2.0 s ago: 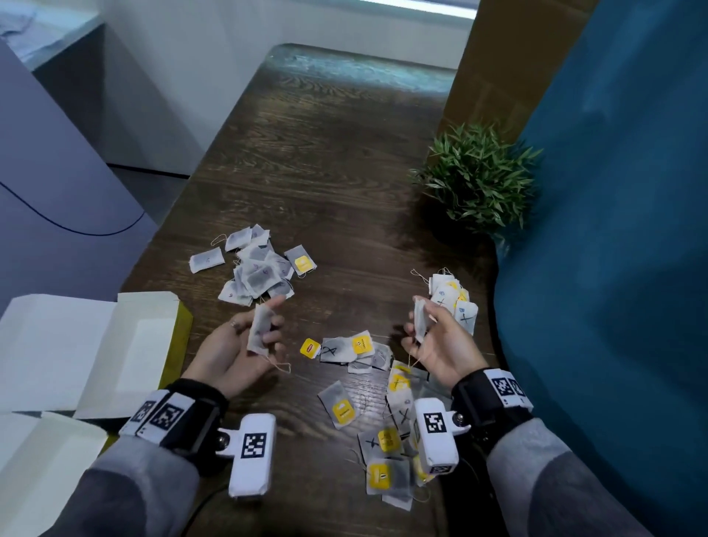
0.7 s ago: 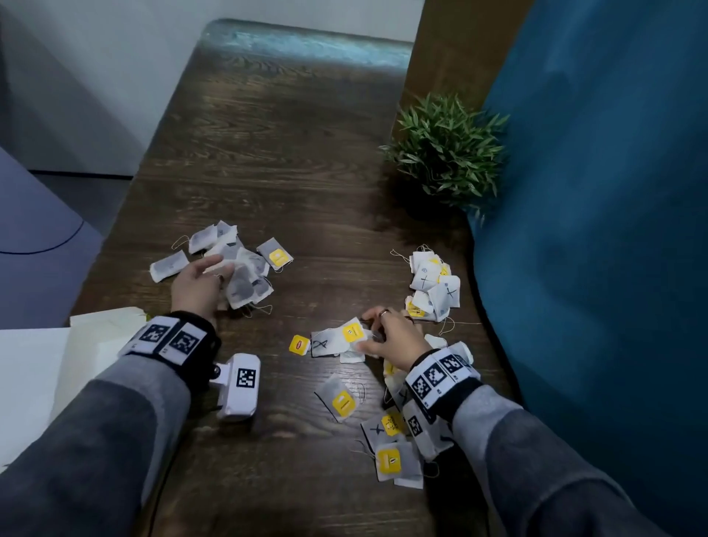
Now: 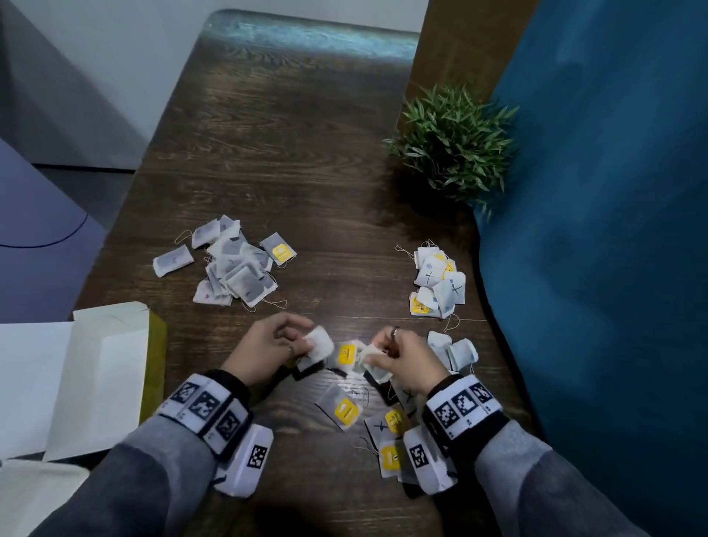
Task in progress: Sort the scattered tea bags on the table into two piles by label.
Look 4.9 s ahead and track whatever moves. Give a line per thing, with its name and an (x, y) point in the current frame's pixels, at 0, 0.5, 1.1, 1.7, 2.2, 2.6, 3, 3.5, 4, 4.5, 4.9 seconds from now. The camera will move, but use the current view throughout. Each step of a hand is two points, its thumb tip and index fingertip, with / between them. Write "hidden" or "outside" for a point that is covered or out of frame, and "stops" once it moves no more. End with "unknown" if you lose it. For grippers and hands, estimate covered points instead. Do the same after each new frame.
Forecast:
tea bag with X mark and dangling yellow tag: (315, 347) (257, 335) (285, 361) (271, 368) (263, 370) (287, 369) (319, 356) (298, 348) (360, 321) (352, 346) (353, 353)
white tea bag: (375, 362) (377, 365) (386, 333) (438, 348) stops
tea bag with yellow label: (353, 367) (353, 367) (353, 367) (353, 367) (359, 374) (376, 361) (318, 360) (284, 320) (284, 308) (275, 323) (292, 339)
tea bag with yellow label: (345, 355) (345, 355) (345, 355) (345, 355) (345, 355) (345, 355) hidden hidden hidden (336, 358) (341, 340)
left hand: (313, 343)/(313, 329) (255, 300)/(299, 314) (300, 337)/(317, 337) (292, 346)/(312, 338) (279, 344)/(301, 341) (299, 327)/(324, 336) (353, 366)/(350, 354) (302, 309)/(336, 311) (293, 307)/(318, 304) (276, 327)/(274, 292) (315, 342)/(319, 327)
right hand: (363, 359)/(372, 352) (368, 364)/(371, 343) (386, 347)/(379, 330) (355, 339)/(369, 345) (359, 368)/(373, 365) (375, 311)/(372, 333) (329, 316)/(319, 325) (303, 352)/(308, 332) (351, 331)/(364, 325) (345, 360)/(346, 336) (359, 340)/(351, 341)

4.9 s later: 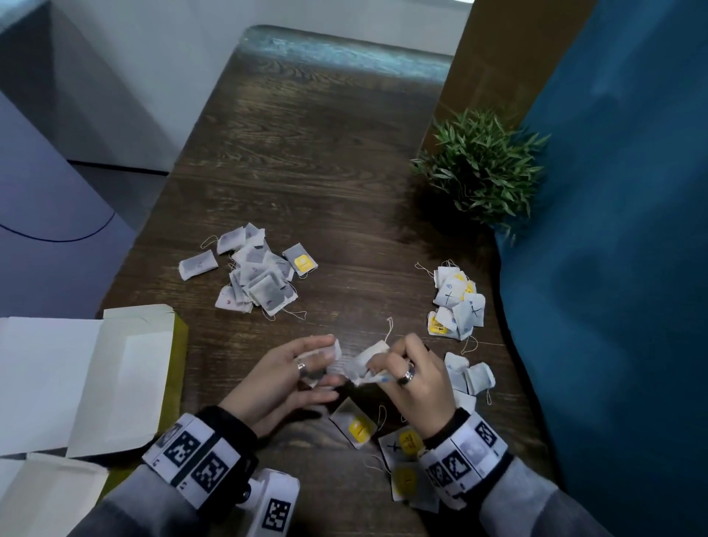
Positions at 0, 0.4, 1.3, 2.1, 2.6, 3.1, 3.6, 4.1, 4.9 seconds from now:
tea bag with X mark and dangling yellow tag: (374, 371) (413, 359) (432, 303) (466, 310) stops
tea bag with yellow label: (323, 357) (319, 341) (301, 320) hidden hidden hidden hidden hidden hidden
tea bag with yellow label: (365, 359) (345, 354) (298, 334) hidden hidden hidden hidden hidden hidden
tea bag with yellow label: (355, 424) (355, 424) (355, 424) (356, 439) (305, 391) (288, 375) (307, 397) (303, 384) (301, 349)
bunch of tea bags with yellow labels: (423, 386) (423, 386) (423, 386) (418, 385) (405, 373) (395, 358) (376, 361) (396, 351) (341, 383)
left hand: (336, 357)/(339, 342) (345, 373)/(339, 319) (301, 326)/(314, 302) (353, 439)/(376, 407) (321, 389)/(332, 359) (275, 328)/(325, 341) (334, 360)/(348, 360) (322, 355)/(329, 362) (340, 353)/(356, 341)
right hand: (378, 358)/(372, 359) (398, 363)/(414, 341) (437, 296)/(444, 295) (414, 413)/(409, 361) (393, 373)/(404, 368) (395, 349)/(389, 338) (363, 355)/(383, 350) (389, 349)/(390, 328) (339, 377)/(344, 387)

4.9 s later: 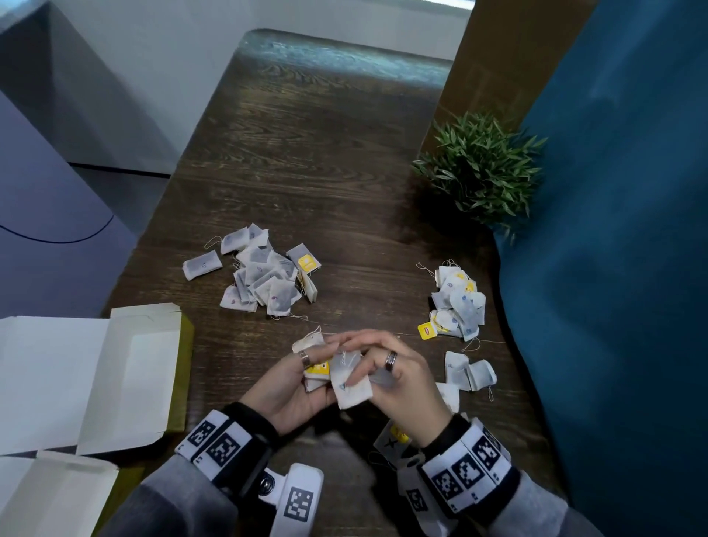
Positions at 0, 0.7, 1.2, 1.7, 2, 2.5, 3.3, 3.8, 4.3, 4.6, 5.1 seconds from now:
tea bag with yellow label: (481, 374) (481, 374) (481, 374) (481, 374) (481, 374) (481, 374) (494, 375) (472, 368) (437, 359) (448, 341) (475, 361)
tea bag with yellow label: (310, 345) (318, 342) (334, 338) (350, 333) (321, 325) (275, 276) (280, 280) stops
bunch of tea bags with yellow labels: (350, 379) (359, 411) (389, 352) (371, 360) (445, 303) stops
tea bag with yellow label and X mark: (393, 440) (393, 440) (393, 440) (393, 440) (393, 440) (393, 440) (404, 442) (366, 383) (329, 364) (328, 357) (352, 356)
left hand: (349, 349)/(363, 338) (361, 363)/(354, 338) (340, 333)/(356, 338) (354, 323)/(370, 305) (336, 313)/(352, 298) (270, 279)/(256, 270) (388, 439)/(405, 415) (361, 393)/(372, 373) (331, 359)/(354, 348) (318, 322)/(356, 342) (366, 354)/(375, 345)
right hand: (347, 373)/(353, 382) (351, 408)/(356, 414) (377, 352)/(392, 336) (354, 358)/(369, 349) (430, 303)/(438, 301) (476, 301)/(471, 303) (497, 368)/(498, 358) (472, 366)/(476, 345) (443, 372)/(444, 379) (444, 358)/(451, 366) (465, 356)/(471, 347)

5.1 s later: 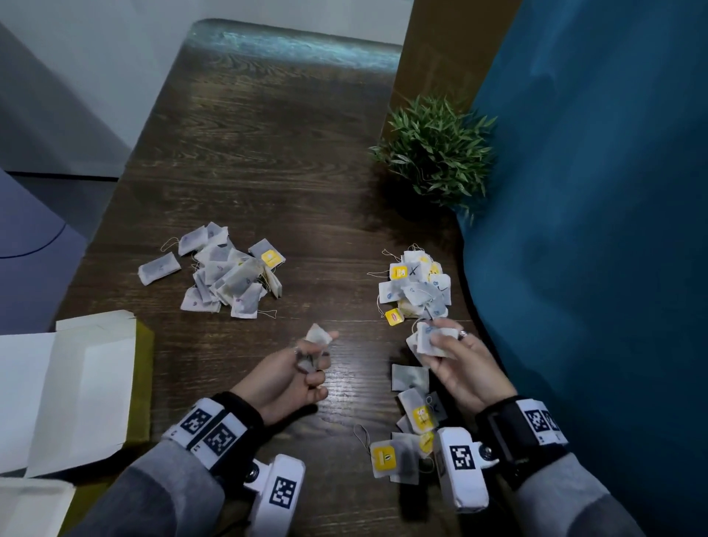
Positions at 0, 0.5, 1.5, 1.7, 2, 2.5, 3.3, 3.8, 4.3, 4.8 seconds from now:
tea bag with yellow label: (436, 340) (434, 335) (437, 324) (452, 272) (436, 289) hidden hidden hidden hidden hidden
tea bag with yellow label and X mark: (314, 347) hidden hidden hidden hidden (436, 299) stops
tea bag with yellow label: (389, 457) (389, 457) (389, 457) (389, 457) (389, 457) (389, 457) (330, 391) (305, 364) (315, 362) (362, 334)
white tea bag with yellow tag: (409, 378) (409, 378) (379, 361) (339, 343) (309, 349) (348, 394) (313, 384) (283, 358) (299, 349) (292, 354)
tea bag with yellow label: (417, 411) (417, 411) (417, 411) (417, 411) (417, 411) (408, 408) (419, 352) (376, 329) (334, 318) (389, 306)
left hand: (330, 344)/(340, 333) (417, 308)/(445, 319) (371, 357)/(370, 330) (333, 345)/(329, 324) (304, 350)/(303, 330) (368, 389)/(354, 378) (330, 390)/(320, 386) (303, 346)/(324, 331) (312, 351)/(341, 322) (304, 335)/(336, 313)
right hand: (429, 336)/(433, 326) (412, 323)/(404, 319) (421, 327)/(427, 314) (432, 273)/(447, 264) (423, 292)/(437, 278) (398, 415)/(395, 389) (418, 361)/(421, 337) (383, 360)/(377, 338) (315, 365)/(332, 323) (366, 338)/(385, 314)

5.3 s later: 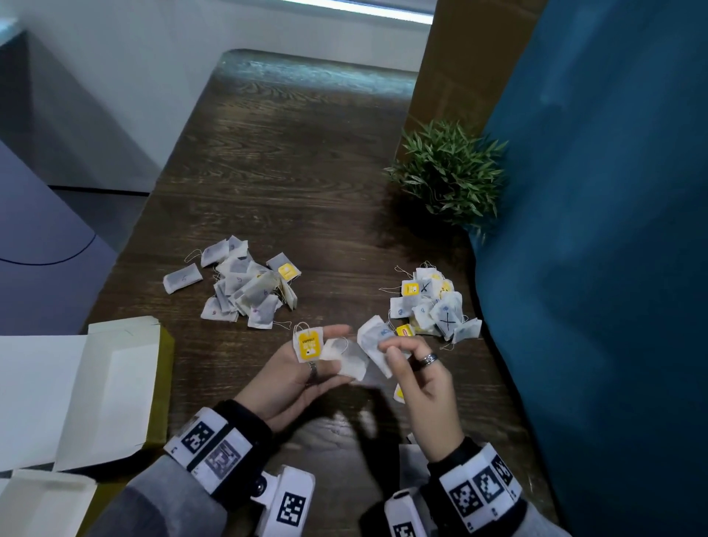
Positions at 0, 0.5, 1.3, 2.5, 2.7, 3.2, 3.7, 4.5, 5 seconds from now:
tea bag with yellow label: (346, 359) (335, 368) (272, 336) (286, 354) (307, 363) (355, 355) (404, 335) (356, 331) (343, 333)
white tea bag with yellow tag: (309, 344) (300, 354) (235, 327) (246, 341) (267, 344) hidden hidden hidden hidden
tea bag with yellow label and X mark: (400, 393) (400, 393) (446, 413) (461, 390) (423, 395) (438, 371) (444, 371) (451, 370) (454, 383)
tea bag with yellow label: (433, 449) (433, 449) (433, 449) (437, 358) (396, 370) (406, 365) (468, 326) (444, 341) (443, 344)
left hand: (344, 366)/(352, 333) (332, 357)/(331, 337) (262, 326)/(268, 313) (277, 342)/(281, 329) (296, 349)/(303, 333) (372, 322)/(380, 341) (394, 336)/(400, 305) (355, 339)/(358, 324) (345, 340)/(351, 327)
right hand: (385, 353)/(381, 350) (401, 348)/(397, 338) (429, 393)/(424, 402) (433, 366)/(441, 369) (396, 363)/(400, 359) (404, 361)/(418, 365) (462, 332)/(464, 331) (452, 353)/(462, 330) (461, 344)/(454, 331)

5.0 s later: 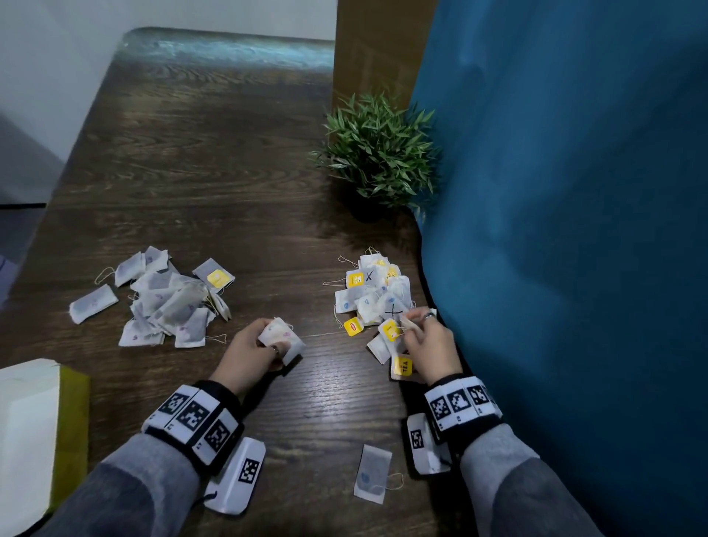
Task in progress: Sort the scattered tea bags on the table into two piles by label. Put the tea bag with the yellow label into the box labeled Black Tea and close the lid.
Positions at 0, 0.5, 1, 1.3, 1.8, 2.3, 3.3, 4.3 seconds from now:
tea bag with yellow label: (282, 340) (276, 339) (270, 342) (271, 343) (269, 341) (214, 305) (180, 301) (180, 301)
tea bag with yellow label: (393, 333) (391, 332) (391, 339) (390, 333) (408, 342) (377, 333) stops
white tea bag: (373, 474) (373, 474) (373, 474) (373, 474) (373, 474) (373, 474) (390, 329) (373, 347)
left hand: (286, 347)/(291, 331) (279, 344)/(284, 329) (275, 344)/(278, 327) (275, 348)/(281, 332) (271, 345)/(275, 329) (208, 305)/(199, 294) (255, 416)/(234, 348) outside
right hand: (410, 331)/(403, 319) (370, 349)/(401, 322) (396, 341)/(402, 346) (381, 332)/(400, 323) (423, 308)/(421, 316) (375, 357)/(380, 370) (395, 322)/(399, 325) (161, 393)/(170, 354)

